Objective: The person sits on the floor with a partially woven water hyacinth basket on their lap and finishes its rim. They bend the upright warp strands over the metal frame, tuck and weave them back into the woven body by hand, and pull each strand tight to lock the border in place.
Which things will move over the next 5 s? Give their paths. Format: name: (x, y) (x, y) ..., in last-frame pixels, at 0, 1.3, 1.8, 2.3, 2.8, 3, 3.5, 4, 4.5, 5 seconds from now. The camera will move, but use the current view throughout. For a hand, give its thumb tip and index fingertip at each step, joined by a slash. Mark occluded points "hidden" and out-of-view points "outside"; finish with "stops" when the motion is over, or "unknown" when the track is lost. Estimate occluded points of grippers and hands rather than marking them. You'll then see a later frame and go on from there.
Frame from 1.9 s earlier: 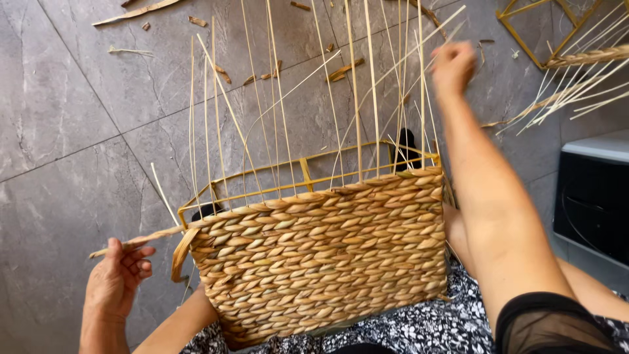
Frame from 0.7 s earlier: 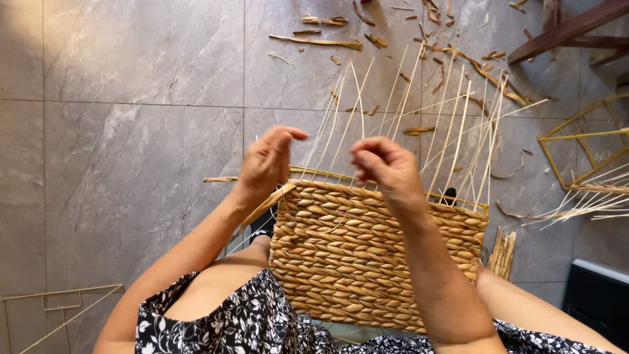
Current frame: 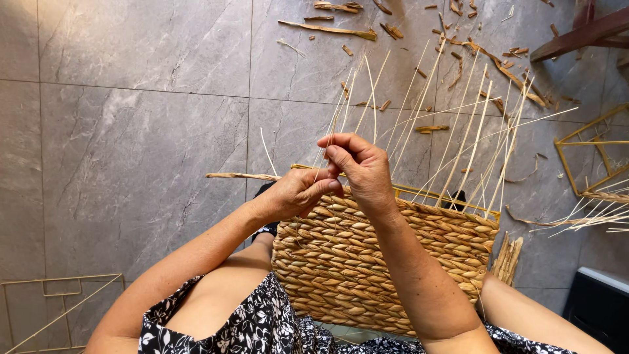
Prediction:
thin pale reed strand: (327, 152) (299, 154) (288, 151) (295, 131) (301, 113) (292, 114) (313, 118) (327, 131) (302, 121) (303, 123)
left hand: (335, 182)/(340, 195) (277, 131)/(292, 152) (244, 131)/(266, 146) (281, 210)/(274, 203) (278, 216)/(274, 206) (291, 225)/(282, 226) (296, 194)/(293, 190) (294, 193)/(291, 192) (293, 187)/(290, 185) (295, 194)/(304, 190)
right hand: (331, 148)/(323, 143) (326, 182)/(325, 173) (344, 164)/(338, 167) (417, 98)/(410, 95) (296, 184)/(297, 183) (301, 188)/(302, 187) (292, 186)/(294, 178) (294, 184)/(295, 179) (287, 179)/(284, 174) (314, 181)/(308, 178)

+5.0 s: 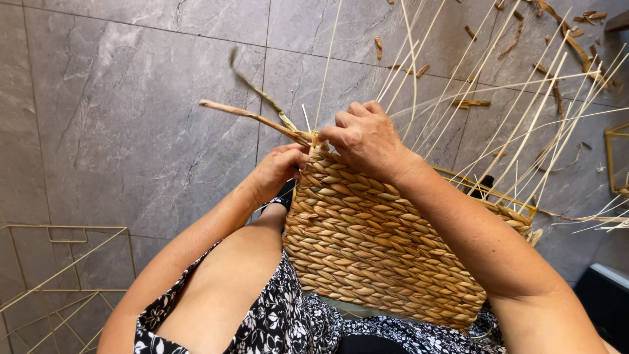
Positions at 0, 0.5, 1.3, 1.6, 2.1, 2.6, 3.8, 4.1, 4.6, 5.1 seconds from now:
woven water hyacinth basket: (393, 236) (389, 238) (397, 246) (401, 247) (396, 250) (397, 250) (401, 249) stops
left hand: (307, 156)/(317, 152) (311, 154)/(314, 152) (296, 154)/(307, 146) (306, 152)/(309, 147) (309, 150)/(314, 144) (316, 148)/(321, 142) (330, 158)/(339, 150) (333, 144)/(334, 151) (330, 145)/(332, 151) (339, 154)/(336, 147)
right hand: (332, 142)/(325, 138) (322, 144)/(321, 140) (319, 152)/(323, 142) (323, 166)/(333, 154) (330, 160)/(343, 149) (350, 192)/(362, 176) (369, 170)/(374, 158) (366, 183)/(376, 180) (353, 200)/(355, 197) (371, 166)/(367, 155)

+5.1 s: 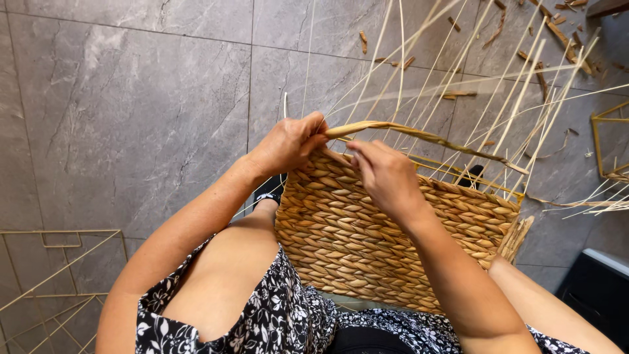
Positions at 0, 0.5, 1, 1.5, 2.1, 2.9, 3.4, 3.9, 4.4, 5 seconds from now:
woven water hyacinth basket: (391, 228) (390, 227) (390, 228) (390, 223) (390, 227) (389, 229) (387, 230) (360, 223) (350, 214) (360, 218)
left hand: (325, 139)/(322, 132) (324, 136)/(324, 136) (337, 148)/(342, 140) (330, 127)/(324, 120) (332, 135)/(326, 124) (341, 137)/(337, 130) (347, 140)/(347, 142) (274, 114)/(267, 118) (263, 127)/(271, 133) (270, 130)/(279, 138)
right hand: (355, 148)/(351, 137) (378, 141)/(371, 140) (365, 168)/(375, 148) (371, 177)/(384, 173) (365, 190)/(356, 180) (348, 147)/(345, 141) (367, 162)/(376, 161) (378, 167)/(384, 166) (527, 207)/(524, 202) (507, 192)/(512, 193)

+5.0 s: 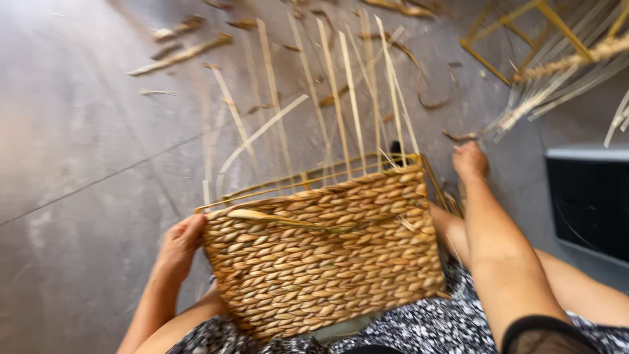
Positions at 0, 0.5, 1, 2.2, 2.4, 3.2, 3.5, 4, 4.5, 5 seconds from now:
woven water hyacinth basket: (324, 248) (338, 238) (340, 233) (353, 243) (353, 243) (354, 245) (345, 239) (340, 227) stops
long tan water hyacinth strip: hidden (460, 94) (386, 99) (368, 209) (367, 206) (390, 213) (379, 213) (378, 222) (311, 215) (320, 217)
left hand: (200, 218)/(215, 218) (197, 205)/(197, 202) (207, 197)/(207, 188) (247, 214)/(239, 213) (247, 217)/(240, 216) (260, 204)/(262, 199) (257, 191)/(250, 188) (251, 197)/(252, 196) (258, 195)/(259, 190) (256, 189)/(259, 184)
right hand: (452, 146)/(458, 144) (464, 94)/(460, 85) (399, 102)/(395, 95) (261, 201)/(263, 194) (259, 202)/(262, 196) (291, 201)/(291, 193) (272, 197)/(268, 191) (268, 177)/(267, 176) (281, 189)/(276, 178) (296, 190)/(308, 186)

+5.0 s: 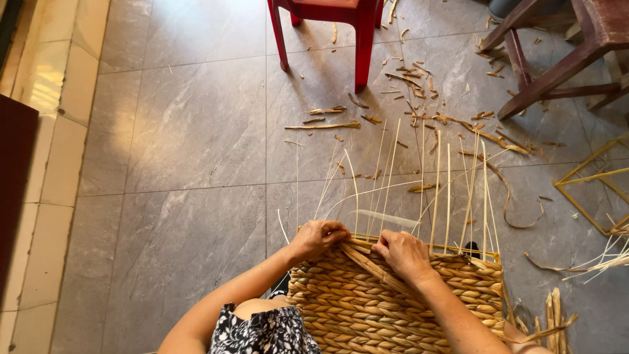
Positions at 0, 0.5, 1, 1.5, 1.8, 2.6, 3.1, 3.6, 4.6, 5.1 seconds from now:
long tan water hyacinth strip: (388, 277) (451, 312) (446, 291) (460, 248) (442, 213) (470, 256) (472, 268) (485, 263) (470, 282) (415, 292)
left hand: (344, 231)/(346, 229) (347, 237)/(347, 227) (353, 240)/(351, 237) (359, 241)/(353, 235) (356, 245)/(352, 236) (363, 249)/(363, 245) (365, 237)/(363, 231) (365, 243)/(361, 237) (361, 247)/(363, 244) (366, 248)/(364, 247)
right hand: (373, 247)/(384, 248) (362, 273)/(374, 253) (369, 261)/(372, 253) (375, 252)/(373, 244) (375, 244)/(373, 235) (384, 244)/(384, 235) (378, 254)/(384, 251) (403, 265)/(414, 262) (377, 237)/(378, 231) (388, 248)/(387, 239)

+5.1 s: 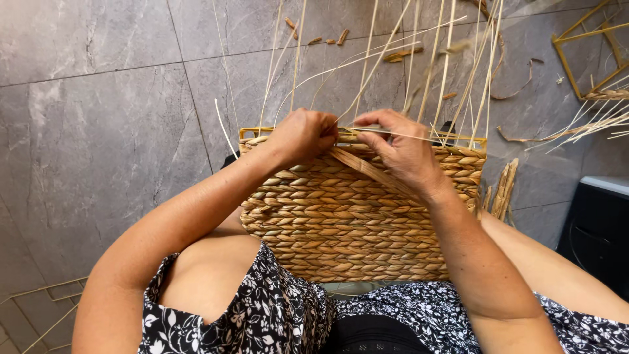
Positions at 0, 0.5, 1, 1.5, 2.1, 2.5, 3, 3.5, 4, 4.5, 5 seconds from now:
woven water hyacinth basket: (358, 208) (359, 206) (358, 207) (357, 208) (354, 208) (354, 208) (351, 210) (341, 214) (325, 232) (358, 252) (359, 254)
long tan water hyacinth strip: (388, 180) (396, 176) (361, 157) (445, 195) (435, 73) (437, 83) (424, 71) (462, 123) (440, 199) (438, 198) (421, 189)
left hand: (333, 137)/(330, 136) (337, 125)/(338, 125) (336, 131)/(336, 113) (334, 131)/(334, 127) (344, 134)/(338, 129) (341, 138)/(339, 133) (338, 135)/(338, 132) (341, 148)/(349, 140) (306, 135)/(314, 115) (326, 189)/(323, 174) (351, 164)/(343, 159)
right hand: (362, 137)/(360, 126) (376, 151)/(389, 152) (369, 151)/(377, 149) (352, 158)/(350, 146) (383, 155)/(387, 145) (368, 144)/(357, 138) (407, 121)/(403, 124) (371, 156)/(372, 136) (376, 186)/(368, 172) (376, 238)/(377, 224) (434, 175)/(429, 169)

